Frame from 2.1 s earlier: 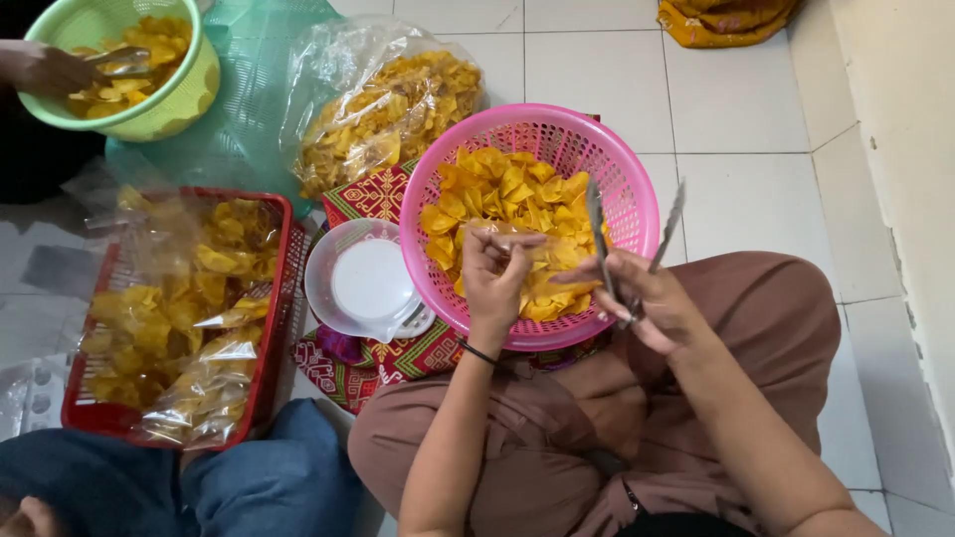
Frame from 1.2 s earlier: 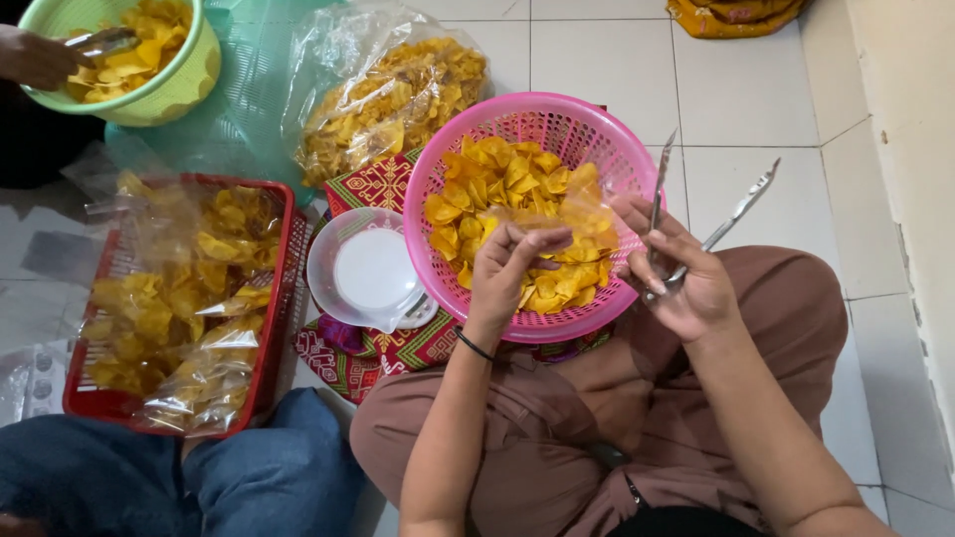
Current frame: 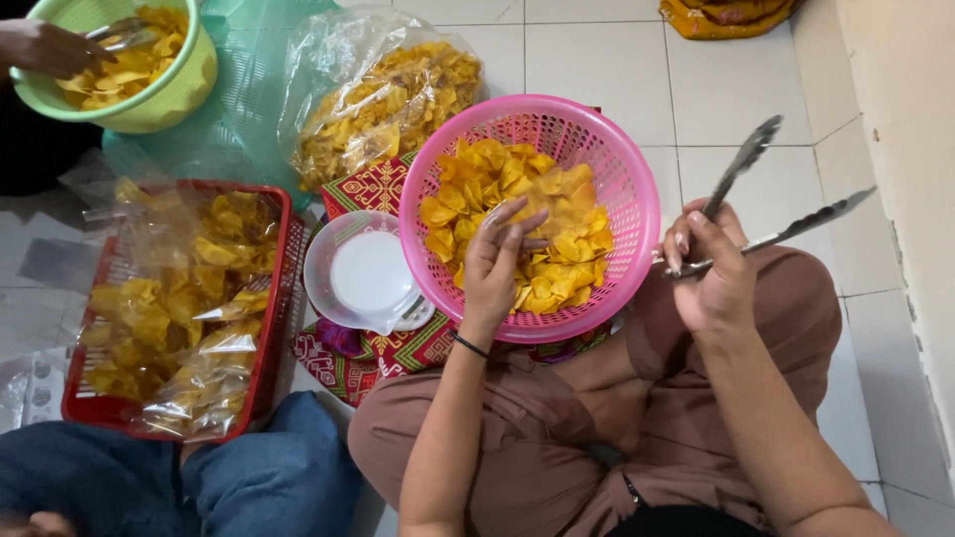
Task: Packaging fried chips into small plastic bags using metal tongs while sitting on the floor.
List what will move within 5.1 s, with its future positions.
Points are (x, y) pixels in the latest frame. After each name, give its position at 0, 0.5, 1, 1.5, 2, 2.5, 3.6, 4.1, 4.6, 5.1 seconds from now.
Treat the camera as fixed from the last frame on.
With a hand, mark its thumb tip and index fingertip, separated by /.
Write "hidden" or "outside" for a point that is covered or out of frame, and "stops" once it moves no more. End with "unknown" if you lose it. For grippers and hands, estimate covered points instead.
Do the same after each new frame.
metal tongs: (742, 213) (650, 264) (654, 244) (632, 254) (638, 276) (654, 257) (652, 307) (606, 336) (608, 330) (600, 318)
small clear plastic bag: (546, 209) (578, 248) (590, 245) (570, 265) (558, 272) (526, 265) (521, 298) (521, 306) (541, 306) (547, 307)
left hand: (516, 229)/(522, 197) (566, 269)/(559, 265) (593, 263)/(592, 263) (596, 289)/(598, 274) (583, 263)/(534, 240) (565, 261)/(575, 231) (504, 295)/(509, 264) (538, 306)/(541, 273) (565, 313)/(554, 279) (580, 337)/(571, 297)
right hand: (699, 218)/(688, 202) (604, 270)/(618, 258) (602, 286)/(635, 235) (609, 251)/(607, 256) (588, 274)/(592, 267) (606, 265)/(619, 258) (622, 320)/(620, 304) (627, 364)/(613, 343) (631, 353)/(615, 318) (640, 354)/(614, 312)

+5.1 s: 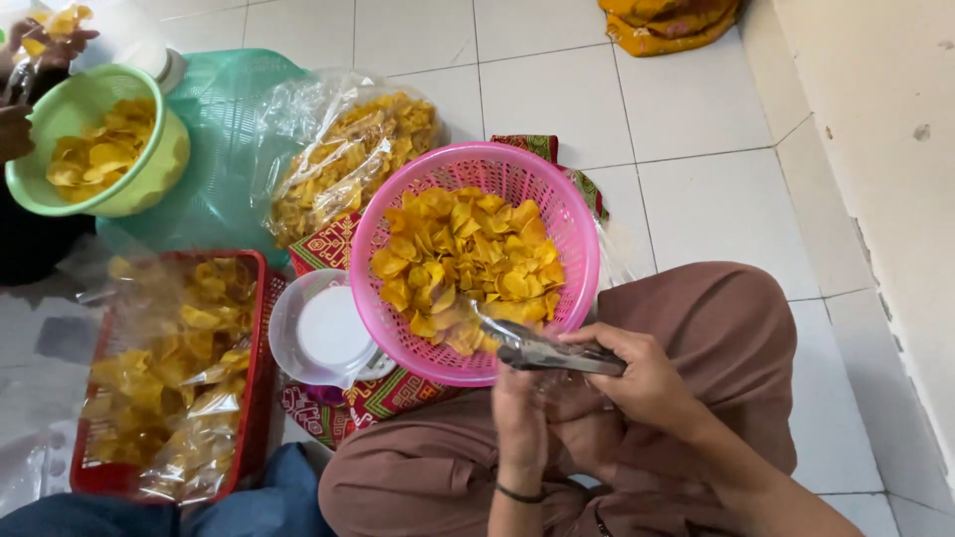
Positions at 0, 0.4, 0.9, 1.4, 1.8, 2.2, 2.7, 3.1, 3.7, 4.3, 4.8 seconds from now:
metal tongs: (552, 348) (542, 372) (522, 382) (516, 370) (535, 372) (535, 376) (512, 394) (555, 359) (524, 323) (499, 309) (453, 214)
small clear plastic bag: (504, 340) (512, 363) (511, 370) (501, 365) (498, 373) (480, 378) (495, 383) (393, 401) (390, 406) stops
left hand: (535, 368)/(529, 327) (468, 356)/(457, 333) (490, 355)/(473, 329) (501, 361)/(473, 330) (449, 367)/(437, 333) (436, 369)/(416, 337) (475, 365)/(443, 336) (361, 382)/(336, 374) (348, 392)/(328, 390) (338, 399)/(323, 395) (340, 408)/(319, 398)
right hand: (595, 380)/(565, 340) (571, 383)/(587, 366) (563, 401)/(549, 368) (561, 397)/(554, 340) (561, 392)/(548, 366) (566, 397)/(556, 365) (545, 411)/(533, 362) (578, 373)/(560, 322) (529, 355)/(513, 306) (494, 335)/(491, 278) (455, 231)/(445, 200)

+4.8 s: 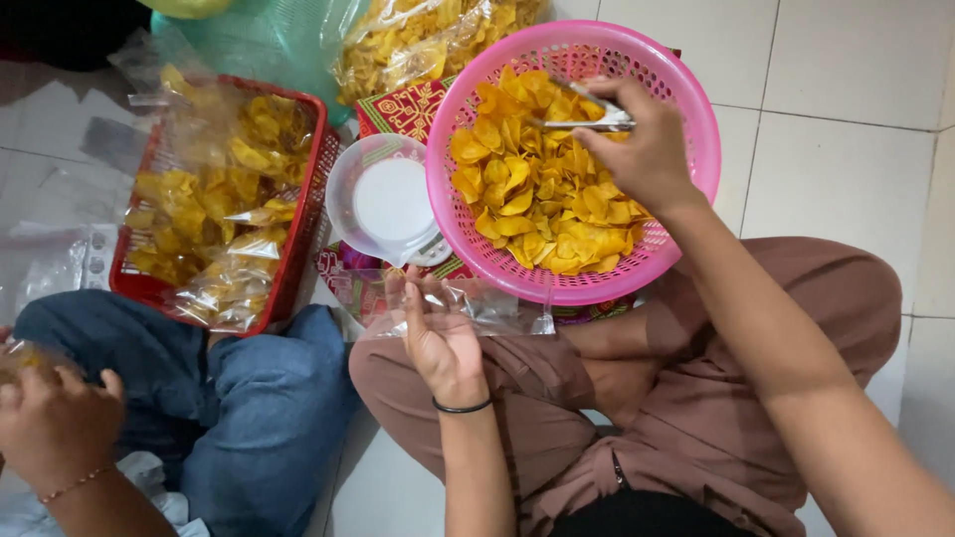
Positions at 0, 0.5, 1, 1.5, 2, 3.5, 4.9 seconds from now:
metal tongs: (586, 110) (652, 155) (660, 193) (695, 196) (696, 285) (626, 303) (629, 300)
small clear plastic bag: (452, 306) (450, 306) (453, 304) (464, 303) (499, 290) (561, 297) (574, 295)
small round yellow chip: hidden hidden hidden (588, 190) (578, 278) (519, 289) (508, 287)
left hand: (410, 292)/(390, 277) (407, 285)/(397, 275) (404, 283)/(397, 272) (419, 283)/(397, 271) (457, 269)/(431, 253) (533, 270)/(523, 254) (563, 277)/(555, 265)
right hand: (579, 132)/(584, 90) (637, 169)/(658, 133) (660, 218)/(686, 175) (699, 213)/(722, 170) (719, 306)/(746, 282) (637, 324)/(642, 298) (658, 330)/(661, 302)

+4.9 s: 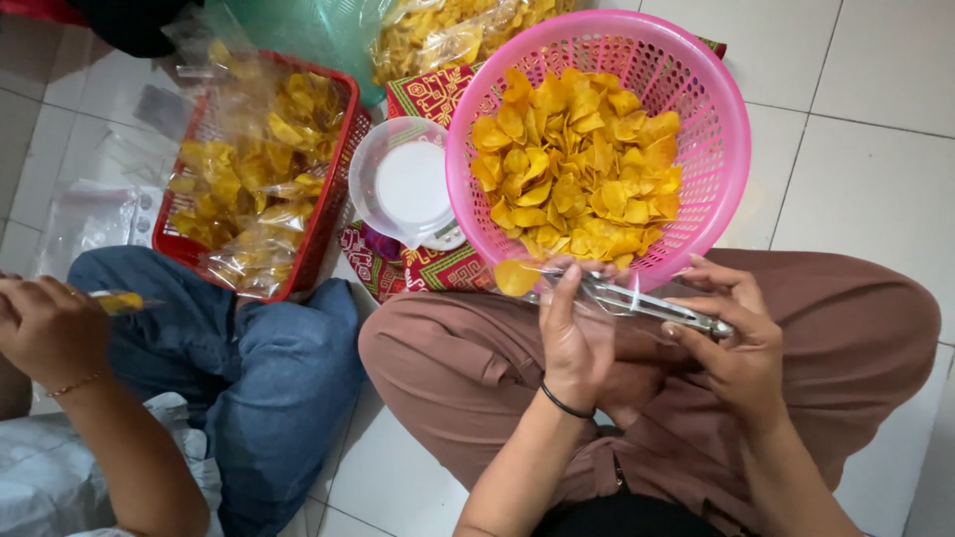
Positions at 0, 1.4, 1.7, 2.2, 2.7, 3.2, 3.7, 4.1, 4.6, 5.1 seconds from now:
metal tongs: (639, 301) (652, 199) (689, 199) (606, 197) (606, 209) (637, 212) (719, 176) (730, 90) (644, 63) (659, 64)
small clear plastic bag: (582, 291) (456, 290) (446, 290) (446, 286) (456, 284) (454, 280) (453, 281) (452, 280) (467, 277) (466, 273)
small round yellow chip: (516, 277) (381, 295) (372, 298) (371, 296) (381, 293) (379, 295) (378, 294) (378, 293) (394, 285) (391, 285)
left hand: (572, 272)/(566, 259) (415, 268)/(414, 267) (406, 272)/(407, 271) (405, 267)/(403, 265) (416, 266)/(414, 265) (415, 264)/(412, 266) (410, 265)/(413, 265) (411, 268)/(423, 263) (424, 262)/(436, 261) (424, 259)/(429, 258)
right hand: (665, 335)/(671, 306) (640, 213)/(665, 176) (671, 217)/(703, 172) (596, 223)/(603, 177) (589, 230)/(604, 183) (619, 231)/(627, 204) (697, 194)/(741, 154) (706, 126)/(745, 60) (631, 78)/(639, 36) (644, 77)/(658, 41)

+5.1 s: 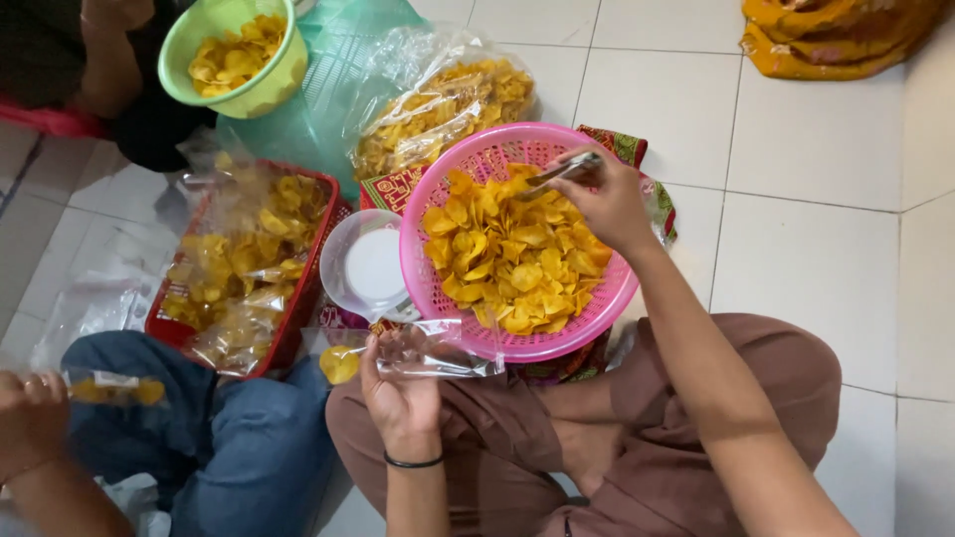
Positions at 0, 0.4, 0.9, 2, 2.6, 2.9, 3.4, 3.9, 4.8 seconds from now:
metal tongs: (558, 173) (609, 203) (599, 232) (610, 235) (530, 281) (514, 304) (578, 254) (600, 233) (637, 257)
small clear plastic bag: (410, 351) (397, 349) (396, 350) (400, 340) (411, 324) (425, 325) (426, 323) (413, 341) (424, 332)
small round yellow chip: (339, 362) (326, 361) (325, 362) (334, 359) (349, 344) (359, 339) (373, 334) (363, 340) (360, 343)
oval yellow chip: hidden hidden hidden (505, 285) (438, 315) (419, 334) (420, 336) (378, 342) (386, 345)
left hand: (370, 338)/(375, 337) (361, 334)/(364, 332) (361, 335)/(366, 333) (363, 331)/(368, 330) (378, 314)/(382, 308) (388, 312)/(388, 304) (388, 314)/(390, 304) (353, 335)/(371, 313) (365, 332)/(376, 319)
right hand: (548, 183)/(554, 156) (602, 214)/(626, 179) (590, 251)/(595, 207) (625, 227)/(628, 215) (535, 282)/(543, 262) (514, 319)/(518, 276) (587, 256)/(599, 228) (590, 252)/(599, 209) (664, 262)/(664, 233)

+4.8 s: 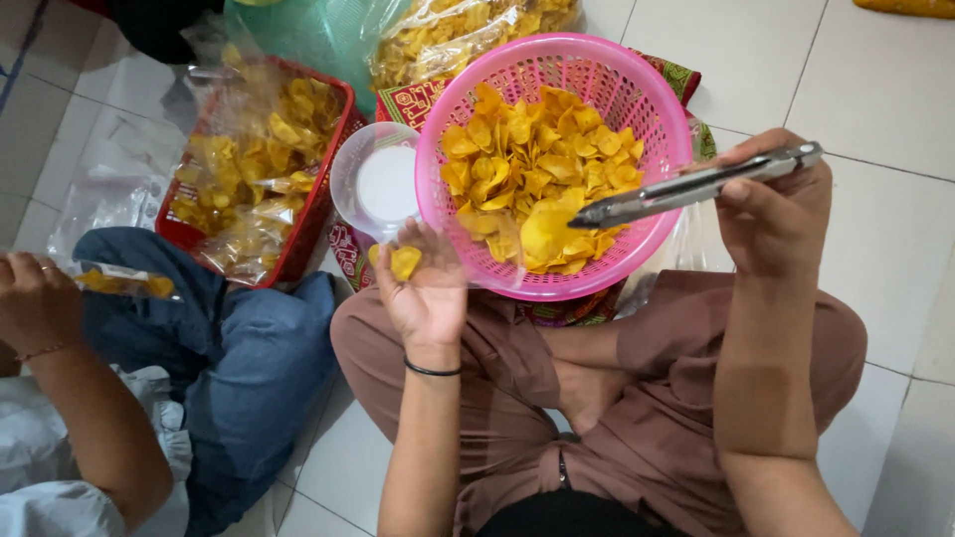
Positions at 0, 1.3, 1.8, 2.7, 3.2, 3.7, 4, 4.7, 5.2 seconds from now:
metal tongs: (697, 185) (585, 263) (618, 270) (623, 270) (657, 281) (657, 286) (670, 281) (632, 339) (772, 228)
small clear plastic bag: (445, 254) (514, 247) (498, 238) (539, 254) (567, 261) (580, 267) (576, 262) (566, 320) (430, 250)
small round yellow chip: (378, 258) (446, 238) (429, 243) (470, 239) (482, 244) (497, 247) (495, 237) hidden hidden
oval yellow chip: (404, 263) (464, 246) (468, 249) (491, 246) (503, 249) (514, 253) (515, 242) hidden hidden
large yellow chip: (549, 231) (482, 238) (513, 229) (511, 249) (525, 253) (542, 261) (541, 255) (534, 311) (455, 254)
left hand: (384, 247)/(395, 235) (506, 246)/(521, 216) (448, 239)/(455, 208) (524, 254)/(533, 211) (484, 243)/(495, 212) (498, 262)/(515, 224) (501, 252)/(511, 236) (551, 319)/(541, 275) (489, 251)/(462, 222)
right hand: (729, 193)/(735, 159) (592, 279)/(608, 261) (626, 287)/(648, 268) (630, 294)/(658, 266) (663, 318)/(690, 276) (667, 310)/(689, 290) (685, 307)/(710, 276) (630, 376)/(636, 340) (745, 263)/(809, 217)

